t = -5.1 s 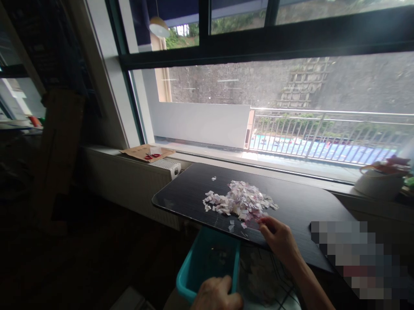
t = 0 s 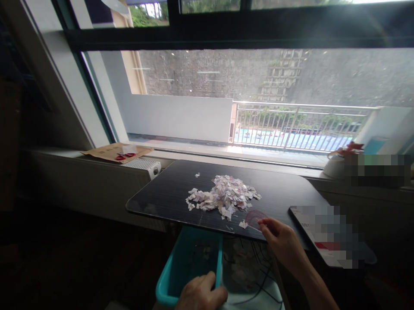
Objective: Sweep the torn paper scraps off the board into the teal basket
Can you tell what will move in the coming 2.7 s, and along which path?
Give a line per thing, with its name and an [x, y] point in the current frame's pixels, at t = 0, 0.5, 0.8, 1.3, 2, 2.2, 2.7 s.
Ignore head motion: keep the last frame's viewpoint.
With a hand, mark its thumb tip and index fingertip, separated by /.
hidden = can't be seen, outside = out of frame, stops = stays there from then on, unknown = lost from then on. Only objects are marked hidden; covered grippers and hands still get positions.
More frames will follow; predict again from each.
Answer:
pink transparent protractor: [255, 219] [256, 228] [251, 221] [245, 213] [248, 212] stops
single white paper scrap: [243, 224] [243, 236] hidden hidden hidden hidden hidden
right hand: [262, 224]/[257, 224] [262, 232]/[257, 236] [258, 229]/[253, 227] [250, 219]/[246, 219] [253, 219]/[250, 217] stops

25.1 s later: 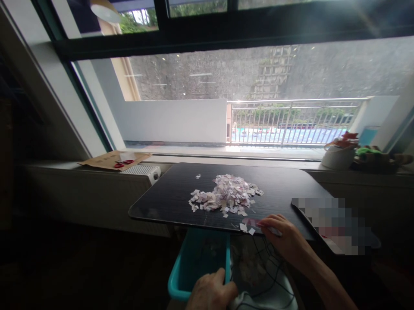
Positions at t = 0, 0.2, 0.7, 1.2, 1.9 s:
small pair of torn paper scraps: hidden hidden [242, 212] [244, 215] [245, 221]
left hand: [234, 309]/[231, 299] [232, 298]/[231, 299] [231, 299]/[231, 299] stops
right hand: [262, 226]/[258, 228] [262, 232]/[258, 233] [266, 230]/[259, 231] [267, 223]/[261, 224] [264, 219]/[254, 219]

